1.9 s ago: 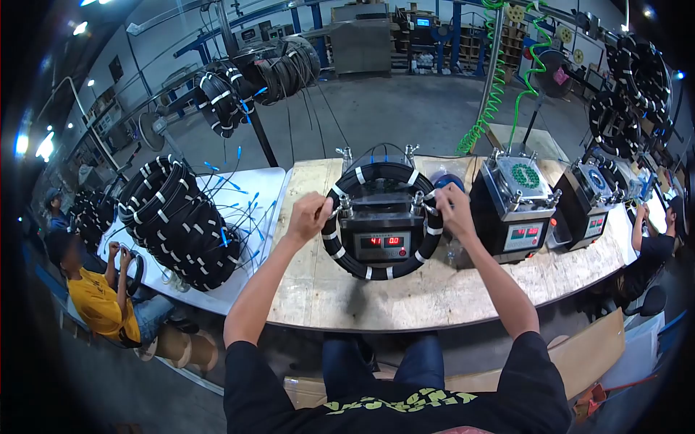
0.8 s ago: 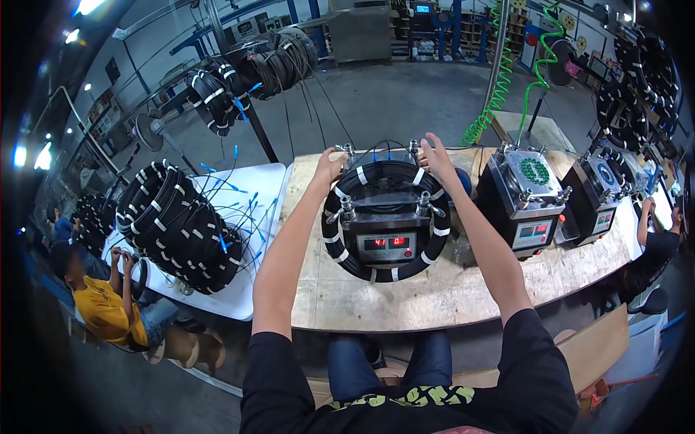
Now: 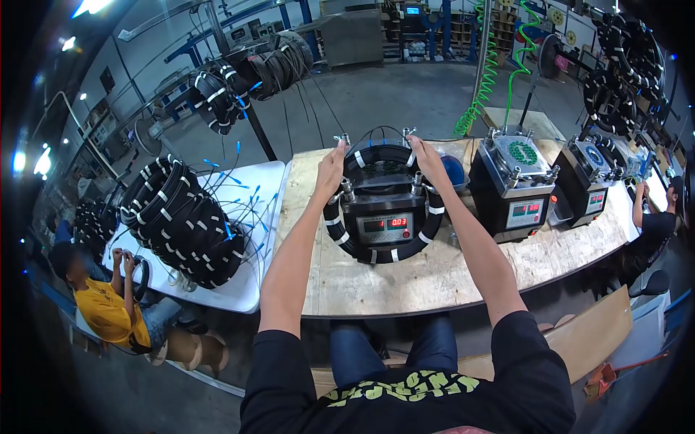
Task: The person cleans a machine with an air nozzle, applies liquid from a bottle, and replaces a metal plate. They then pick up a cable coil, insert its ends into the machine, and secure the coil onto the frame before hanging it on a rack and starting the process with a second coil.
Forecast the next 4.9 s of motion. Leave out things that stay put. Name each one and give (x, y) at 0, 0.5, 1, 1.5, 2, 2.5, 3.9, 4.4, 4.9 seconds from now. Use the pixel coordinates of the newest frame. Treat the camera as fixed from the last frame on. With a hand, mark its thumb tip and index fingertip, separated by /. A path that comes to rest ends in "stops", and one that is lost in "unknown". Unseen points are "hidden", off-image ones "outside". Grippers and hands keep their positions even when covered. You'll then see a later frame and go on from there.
left hand: (341, 142)/(345, 149) (341, 143)/(348, 152) (346, 147)/(351, 153) (345, 149)/(346, 154) (321, 185)/(333, 196) (314, 193)/(333, 206) (319, 165)/(335, 173) (343, 135)/(347, 146) (344, 145)/(348, 144)
right hand: (416, 138)/(409, 138) (416, 138)/(409, 140) (415, 140)/(408, 138) (416, 138)/(410, 136) (424, 151)/(423, 156) (445, 179)/(435, 198) (444, 161)/(431, 166) (411, 134)/(404, 139) (414, 142)/(412, 142)

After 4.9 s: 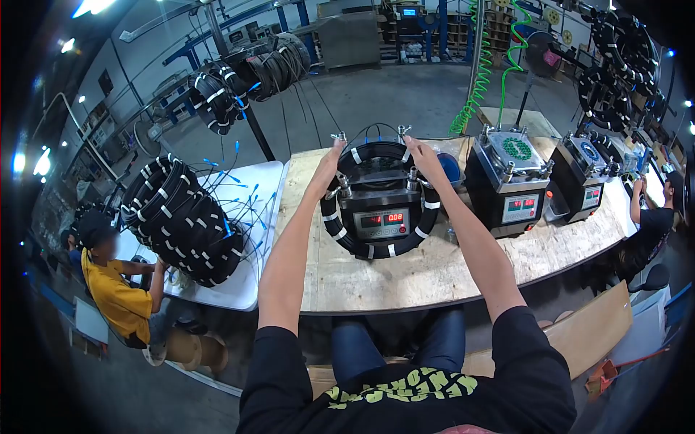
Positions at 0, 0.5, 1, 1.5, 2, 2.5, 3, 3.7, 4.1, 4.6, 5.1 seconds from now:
left hand: (341, 141)/(344, 142) (346, 154)/(339, 169) (331, 167)/(337, 176) (325, 180)/(328, 191) (337, 213)/(314, 220) (375, 241)/(347, 235) (373, 244)/(347, 238) (370, 242)/(347, 235) (348, 229)/(342, 227) (348, 227)/(344, 224) (314, 190)/(335, 205)
right hand: (408, 139)/(407, 139) (408, 145)/(413, 158) (439, 175)/(430, 193) (437, 191)/(433, 194) (420, 217)/(430, 212) (413, 223)/(426, 220) (390, 243)/(425, 230) (402, 236)/(423, 229) (411, 228)/(418, 218) (411, 226)/(418, 215) (440, 173)/(432, 196)

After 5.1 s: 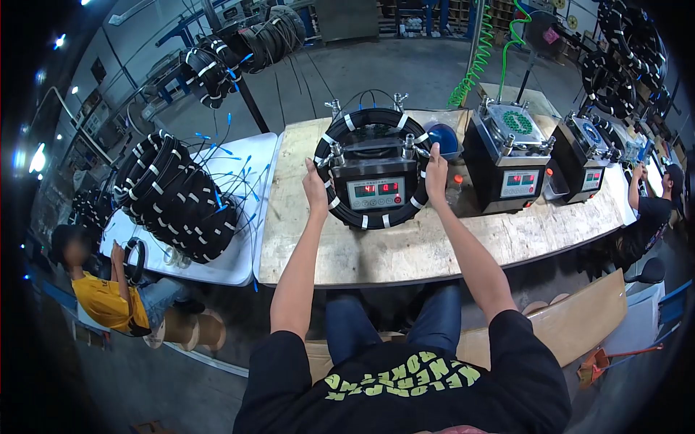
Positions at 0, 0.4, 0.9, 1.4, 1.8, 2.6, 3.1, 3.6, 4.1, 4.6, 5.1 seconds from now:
left hand: (306, 159)/(328, 174) (307, 162)/(328, 175) (312, 133)/(321, 157) (320, 131)/(322, 131) (354, 129)/(341, 117) (355, 130)/(350, 108) (345, 147)/(340, 123) (323, 147)/(305, 143) (331, 154)/(314, 155) (333, 156)/(313, 155) (329, 171)/(321, 184)
right hand: (437, 142)/(429, 166) (440, 146)/(430, 161) (420, 110)/(412, 119) (409, 115)/(409, 115) (397, 131)/(406, 112) (372, 125)/(374, 104) (404, 125)/(409, 108) (415, 150)/(435, 132) (416, 152)/(433, 145) (420, 176)/(435, 173) (420, 177)/(435, 172)

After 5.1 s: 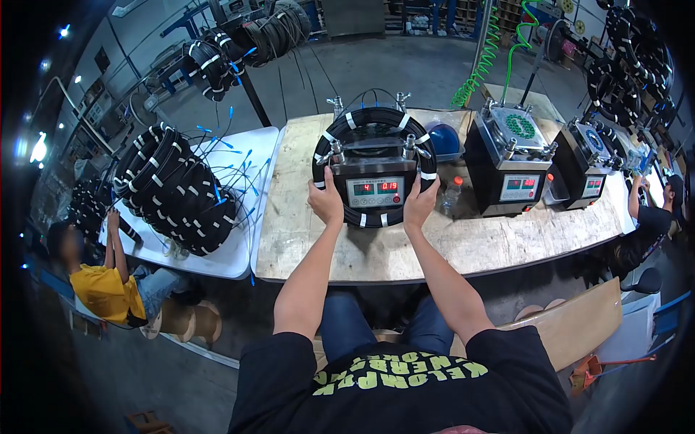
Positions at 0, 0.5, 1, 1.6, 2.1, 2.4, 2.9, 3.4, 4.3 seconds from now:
left hand: (329, 168)/(321, 181) (325, 169)/(320, 177) (321, 169)/(328, 178) (309, 145)/(324, 170) (310, 148)/(322, 167) (311, 151)/(321, 157) (351, 120)/(342, 120) (350, 120)/(340, 120) (327, 146)/(315, 148)
right hand: (419, 177)/(435, 173) (445, 153)/(436, 161) (441, 151)/(431, 163) (439, 150)/(427, 162) (410, 105)/(411, 120) (415, 108)/(413, 122) (415, 109)/(414, 120) (397, 121)/(411, 121) (422, 141)/(432, 129)

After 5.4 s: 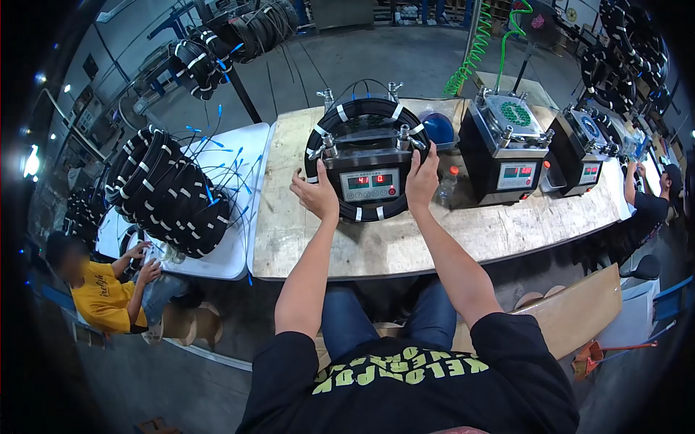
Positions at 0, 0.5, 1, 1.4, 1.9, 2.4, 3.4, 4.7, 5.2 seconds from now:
left hand: (318, 162)/(300, 171) (319, 161)/(315, 172) (329, 182)/(316, 189) (334, 190)/(320, 191) (335, 188)/(323, 191) (305, 140)/(315, 160) (304, 147)/(317, 160) (334, 130)/(318, 108) (332, 140)/(326, 125)
right hand: (417, 151)/(433, 142) (408, 182)/(433, 171) (405, 189)/(431, 178) (413, 181)/(429, 172) (438, 138)/(423, 152) (434, 139)/(424, 150) (405, 96)/(406, 107) (400, 126)/(403, 109) (401, 131)/(425, 109)

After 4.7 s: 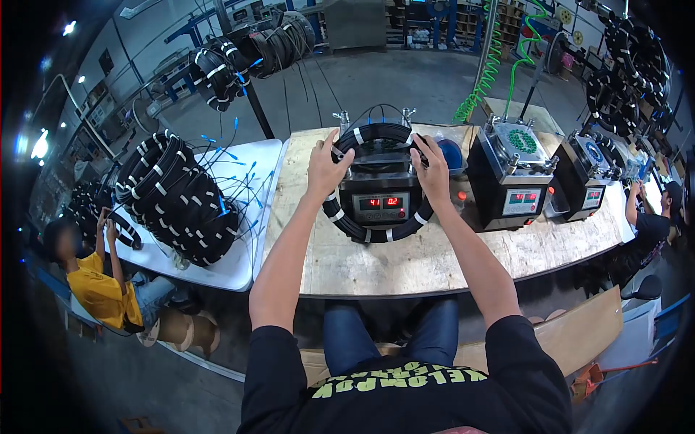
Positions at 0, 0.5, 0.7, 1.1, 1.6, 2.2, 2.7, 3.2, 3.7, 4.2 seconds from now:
left hand: (350, 151)/(335, 129) (348, 162)/(343, 146) (347, 163)/(330, 146) (348, 168)/(317, 156) (334, 187)/(318, 182) (334, 188)/(313, 188) (351, 214)/(331, 212) (350, 212)/(333, 210) (352, 152)/(344, 136) (342, 155)/(339, 141)
right hand: (413, 152)/(417, 135) (414, 156)/(437, 136) (416, 164)/(444, 148) (428, 175)/(443, 160) (427, 179)/(446, 165) (414, 212)/(443, 200) (422, 209)/(441, 197) (410, 142)/(408, 129) (409, 142)/(408, 131) (432, 110)/(423, 118)

